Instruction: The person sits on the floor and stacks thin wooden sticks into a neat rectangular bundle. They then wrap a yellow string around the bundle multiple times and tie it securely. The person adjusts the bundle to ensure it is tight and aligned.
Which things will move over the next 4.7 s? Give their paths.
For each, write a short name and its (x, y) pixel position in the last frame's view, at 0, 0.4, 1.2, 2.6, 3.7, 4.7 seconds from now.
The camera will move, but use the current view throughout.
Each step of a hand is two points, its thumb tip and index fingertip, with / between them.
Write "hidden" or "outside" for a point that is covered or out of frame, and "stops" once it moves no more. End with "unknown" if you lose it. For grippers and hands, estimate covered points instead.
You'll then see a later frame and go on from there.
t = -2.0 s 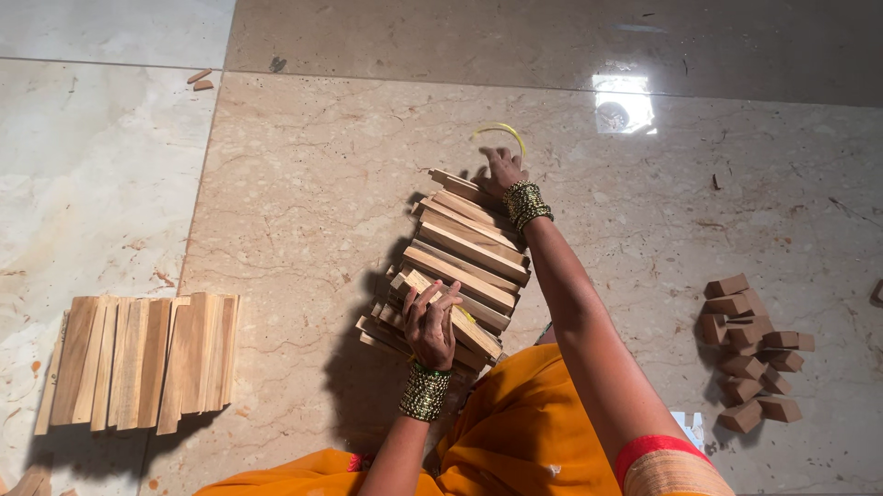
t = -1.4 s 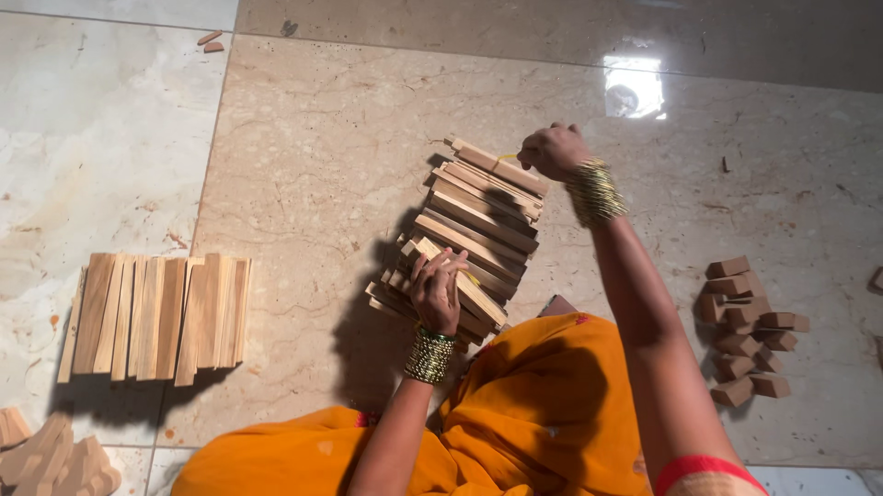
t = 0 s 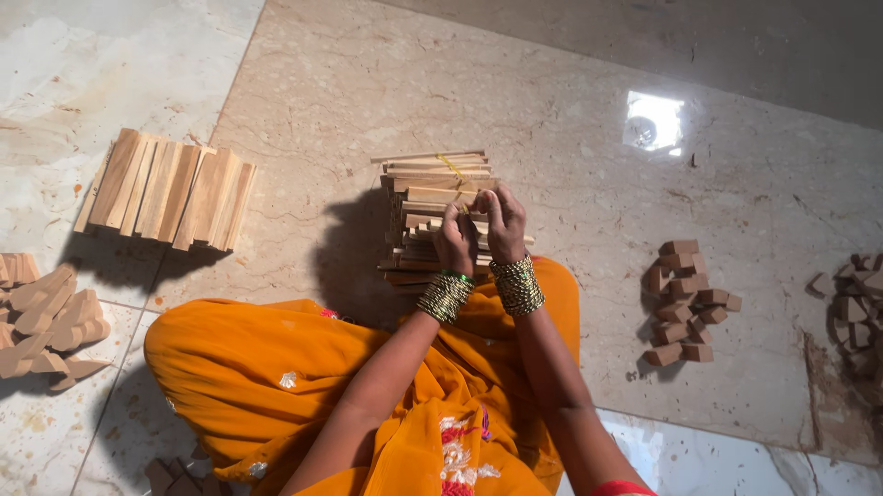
bundle of thin wooden sticks: (439, 220) (440, 213) (447, 216) (446, 214) (442, 203) (443, 218)
yellow string: (458, 186) (461, 184) (447, 182) (461, 183) (441, 106) (423, 155)
left hand: (464, 207)/(464, 203) (487, 218)/(483, 210) (452, 193)/(461, 205) (457, 182)/(464, 183) (435, 103)/(440, 108) (443, 180)/(442, 170)
right hand: (498, 189)/(486, 198) (492, 219)/(486, 222) (525, 174)/(504, 170) (483, 255)/(478, 258) (444, 107)/(435, 106) (431, 163)/(433, 163)

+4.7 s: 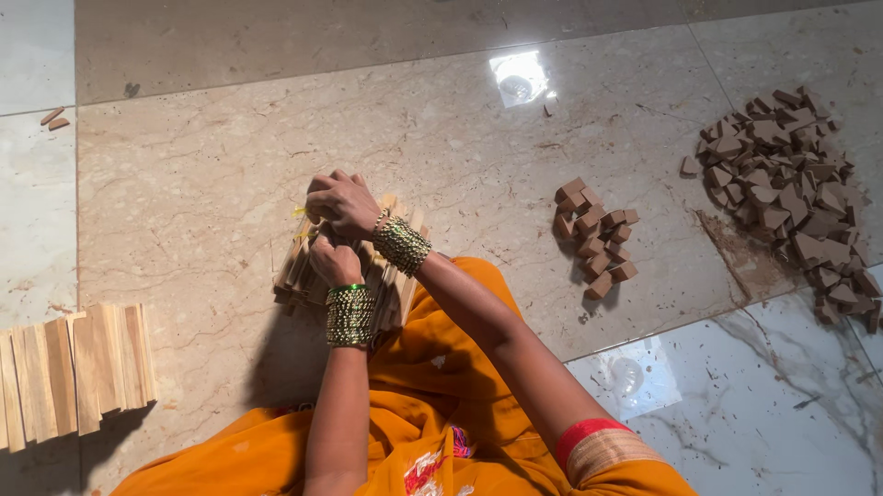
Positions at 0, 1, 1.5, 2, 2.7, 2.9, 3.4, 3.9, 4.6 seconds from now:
bundle of thin wooden sticks: (352, 262) (327, 241) (333, 249) (334, 252) (331, 258) (332, 262) (335, 253) (346, 248) (348, 265)
yellow string: (304, 214) (301, 235) (303, 225) (326, 222) (319, 188) (319, 195) (315, 168) (326, 175) (341, 196)
left hand: (335, 228)/(330, 218) (258, 182)/(278, 190) (278, 176)/(296, 191) (325, 159)/(339, 176) (321, 177)/(323, 173) (329, 179)/(325, 177) (195, 262)/(174, 240) (217, 255)/(212, 227) (261, 225)/(278, 204)
right hand: (314, 218)/(315, 217) (382, 163)/(359, 148) (330, 165)/(320, 167) (401, 147)/(386, 127) (305, 203)/(295, 187) (307, 192)/(303, 201) (307, 162)/(311, 179) (321, 178)/(326, 191) (338, 196)/(337, 212)

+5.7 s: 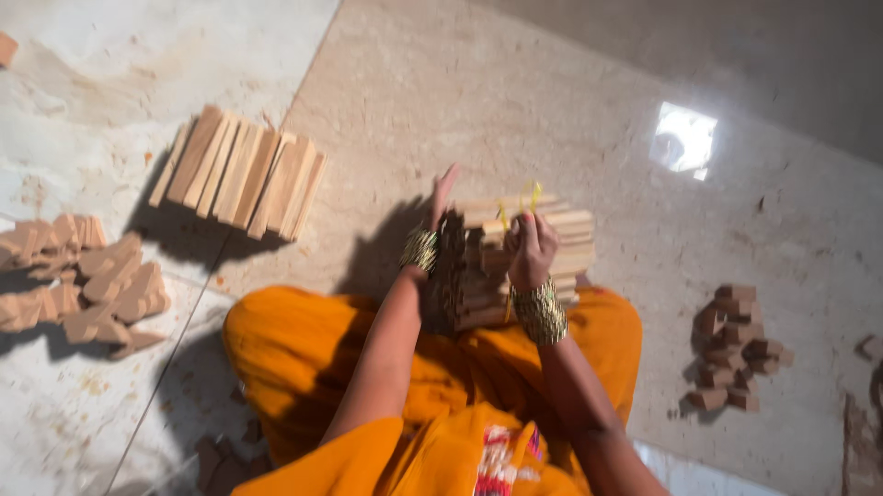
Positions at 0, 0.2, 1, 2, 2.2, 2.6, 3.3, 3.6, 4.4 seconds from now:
bundle of thin wooden sticks: (513, 262) (511, 260) (510, 257) (501, 248) (501, 252) (498, 232) (482, 215) (473, 207) (446, 215)
yellow string: (521, 211) (516, 206) (507, 196) (498, 197) (504, 196) (496, 140) (464, 204) (458, 202) (351, 139)
left hand: (433, 166)/(447, 146) (436, 168)/(454, 148) (516, 257)/(505, 202) (494, 210)/(495, 221) (508, 205)/(503, 201) (495, 134)/(499, 150) (478, 90)/(481, 113) (460, 90)/(467, 112) (354, 129)/(370, 141)
right hand: (534, 212)/(522, 229) (532, 209)/(519, 226) (507, 206)/(502, 205) (597, 181)/(560, 151) (574, 185)/(537, 160) (642, 192)/(611, 161) (668, 224)/(640, 192) (573, 186)/(552, 177) (545, 201)/(516, 198)

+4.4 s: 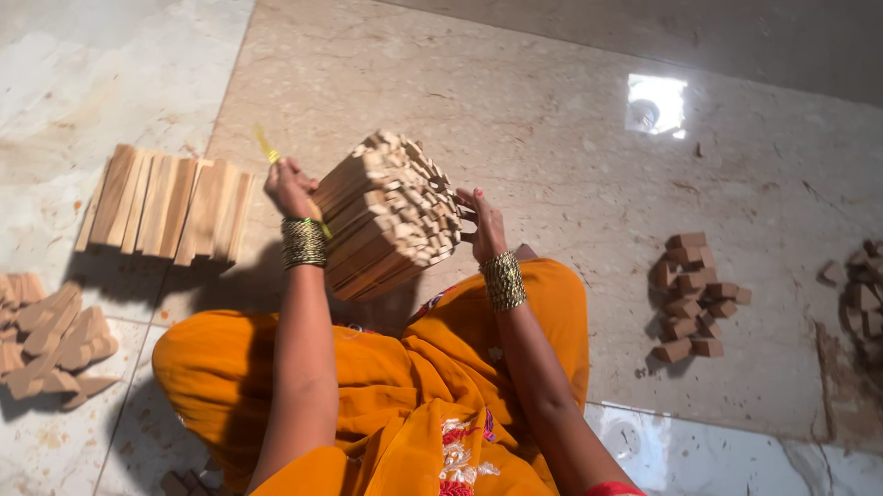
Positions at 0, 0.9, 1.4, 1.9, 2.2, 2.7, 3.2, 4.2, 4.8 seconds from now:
bundle of thin wooden sticks: (384, 214) (355, 225) (354, 229) (359, 226) (361, 223) (374, 238) (413, 255) (399, 246) (399, 253)
yellow string: (273, 154) (241, 201) (240, 204) (239, 206) (236, 204) (262, 197) (323, 179) (316, 180) (312, 179)
left hand: (274, 144)/(292, 153) (252, 192)/(264, 201) (246, 194)/(259, 205) (246, 198)/(264, 202) (243, 194)/(258, 201) (273, 187)/(288, 194) (328, 173)/(340, 184) (321, 174)/(334, 186) (319, 176)/(331, 186)
right hand: (477, 183)/(454, 185) (274, 249)/(264, 187) (320, 180)/(315, 129) (371, 193)/(366, 139) (406, 145)/(389, 124) (426, 167)/(386, 178) (462, 174)/(451, 136) (362, 347)/(334, 290) (427, 167)/(412, 153)

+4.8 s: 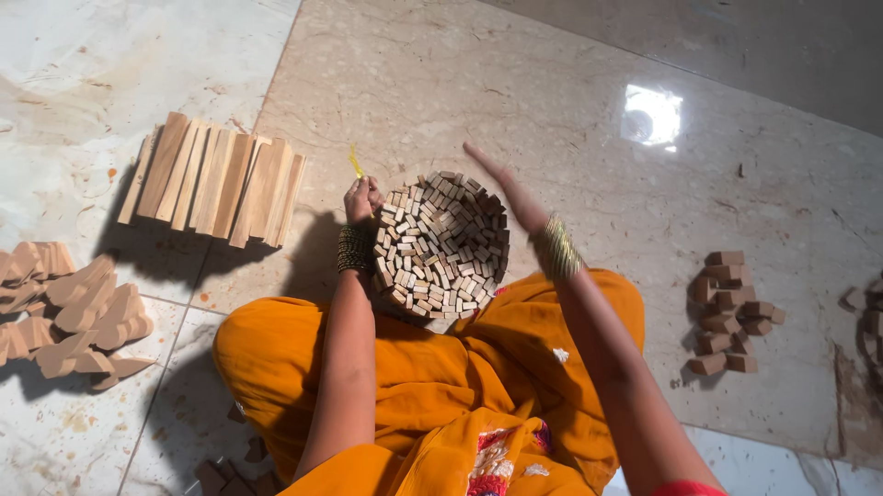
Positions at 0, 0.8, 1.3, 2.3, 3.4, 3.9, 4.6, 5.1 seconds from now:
bundle of thin wooden sticks: (439, 248) (452, 296) (452, 296) (467, 313) (448, 290) (436, 229) (471, 218) (468, 221)
yellow string: (357, 165) (414, 182) (411, 182) (430, 187) (365, 194) (343, 118) (456, 110) (469, 112)
left hand: (365, 162)/(376, 174) (417, 184)/(422, 200) (418, 184)/(425, 197) (432, 197)/(436, 211) (373, 189)/(380, 198) (350, 118)/(365, 129) (457, 110)/(468, 127) (469, 112)/(478, 131)
right hand: (495, 165)/(469, 148) (494, 217)/(460, 224) (458, 199)/(430, 209) (470, 222)/(459, 225) (464, 299)/(453, 295) (435, 227)/(427, 220) (562, 191)/(554, 178) (540, 174)/(527, 159)

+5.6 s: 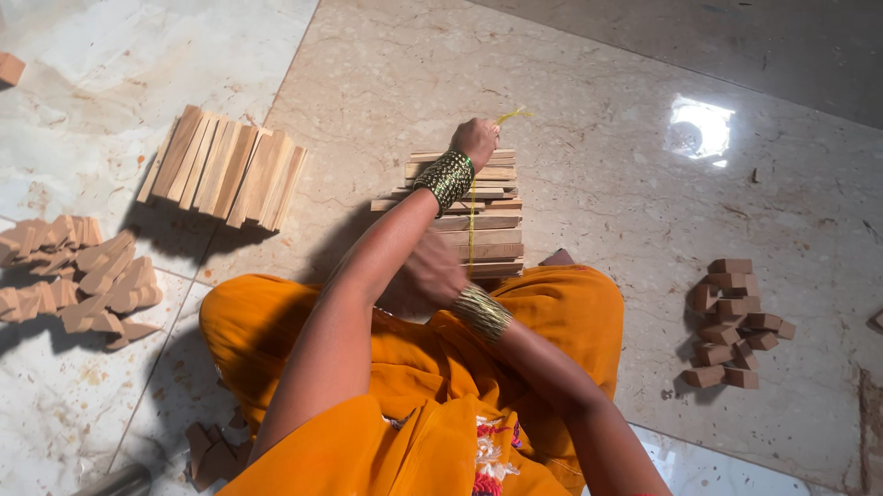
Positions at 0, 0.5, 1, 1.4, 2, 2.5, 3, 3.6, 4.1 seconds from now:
yellow string: (472, 200) (472, 198) (475, 202) (488, 112) (480, 149) (464, 178) (465, 192) (413, 213) (455, 177)
left hand: (509, 113)/(505, 131) (505, 114)/(504, 137) (491, 104)/(495, 130) (490, 110)/(497, 133) (457, 131)/(470, 140) (474, 194)/(484, 203) (512, 223)/(515, 218) (511, 203)/(508, 194) (441, 177)/(447, 181)
right hand: (402, 264)/(391, 245) (378, 228)/(365, 211) (460, 262)/(458, 256) (482, 182)/(480, 177) (491, 153)/(486, 158) (452, 145)/(450, 154) (444, 170)/(449, 179) (423, 199)/(434, 204) (475, 211)/(475, 193)

